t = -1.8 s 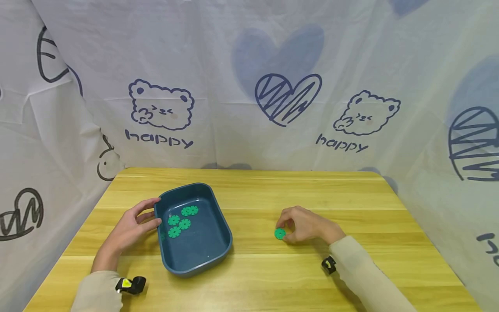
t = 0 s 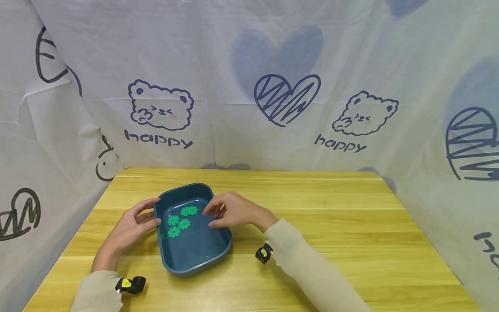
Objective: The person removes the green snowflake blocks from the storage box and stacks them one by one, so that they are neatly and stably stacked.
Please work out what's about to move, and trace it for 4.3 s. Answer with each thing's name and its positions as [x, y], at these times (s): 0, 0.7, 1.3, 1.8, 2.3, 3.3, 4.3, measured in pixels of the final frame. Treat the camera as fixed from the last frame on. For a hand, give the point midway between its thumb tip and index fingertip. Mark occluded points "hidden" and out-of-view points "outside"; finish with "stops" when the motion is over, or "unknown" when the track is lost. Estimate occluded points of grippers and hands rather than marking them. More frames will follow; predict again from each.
green snowflake block: [174, 232] [174, 232] [173, 233] [180, 235] [183, 238] [186, 246] [189, 242]
right hand: [208, 218] [181, 227] [178, 232] [179, 234] [182, 234] [186, 243] [190, 238]

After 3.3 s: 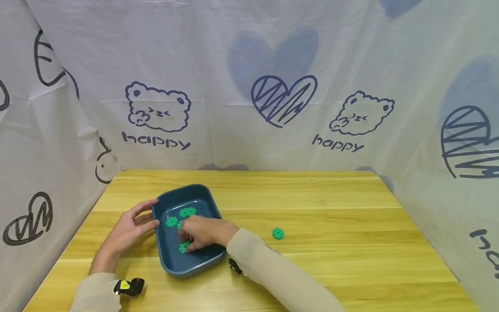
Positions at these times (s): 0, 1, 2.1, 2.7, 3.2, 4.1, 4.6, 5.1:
green snowflake block: [185, 247] [188, 243] [230, 225] [258, 224] [271, 225] [301, 292] [300, 291] [299, 285]
right hand: [185, 244] [189, 239] [230, 225] [255, 224] [268, 224] [280, 239] [294, 281] [292, 280]

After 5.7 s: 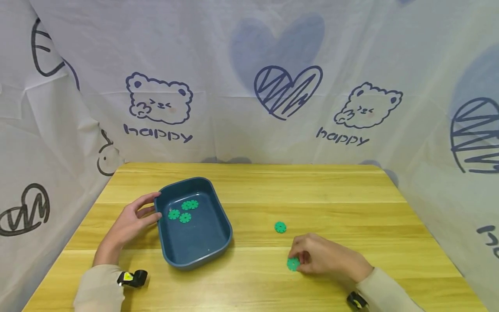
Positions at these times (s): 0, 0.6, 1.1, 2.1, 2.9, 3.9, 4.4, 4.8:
green snowflake block: [293, 263] [287, 235] [282, 223] [280, 226] hidden [280, 227] stops
right hand: [289, 260] [284, 233] [279, 222] [278, 224] unknown

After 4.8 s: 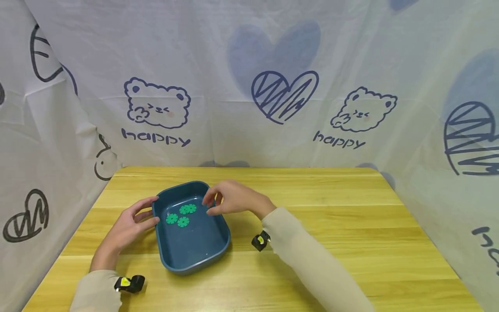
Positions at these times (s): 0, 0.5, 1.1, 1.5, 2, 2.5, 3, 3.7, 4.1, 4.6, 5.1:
green snowflake block: [191, 208] hidden hidden hidden [187, 212] [185, 216] [180, 214] [196, 205] [210, 208] [239, 211] [263, 218]
right hand: [207, 208] [186, 205] [188, 204] [191, 205] [190, 209] [189, 214] [183, 211] [199, 203] [213, 206] [239, 210] [261, 216]

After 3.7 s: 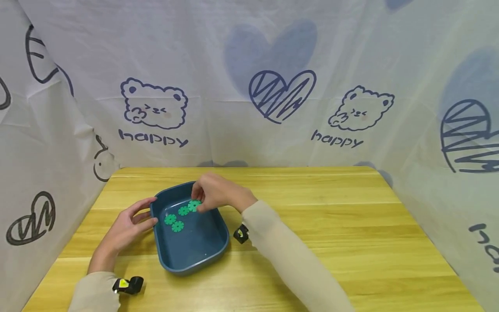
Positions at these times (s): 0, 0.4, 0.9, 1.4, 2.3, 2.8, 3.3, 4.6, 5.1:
green snowflake block: [194, 205] [209, 208] [237, 212] [262, 217] [275, 224] [277, 228] stops
right hand: [197, 204] [211, 206] [238, 210] [260, 216] [273, 223] stops

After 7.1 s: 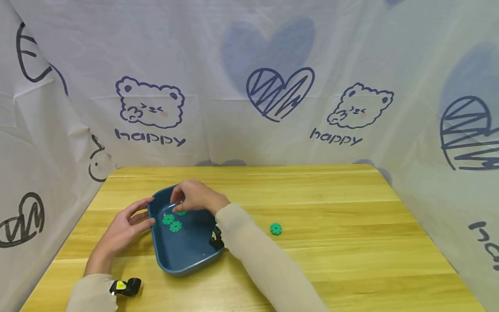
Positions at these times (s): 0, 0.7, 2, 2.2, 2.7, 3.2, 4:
green snowflake block: [182, 211] [181, 210] [182, 220] [182, 222] [180, 222] [177, 224] [179, 213]
right hand: [176, 205] [180, 208] [183, 217] [184, 219] [183, 220] [180, 221] [181, 212]

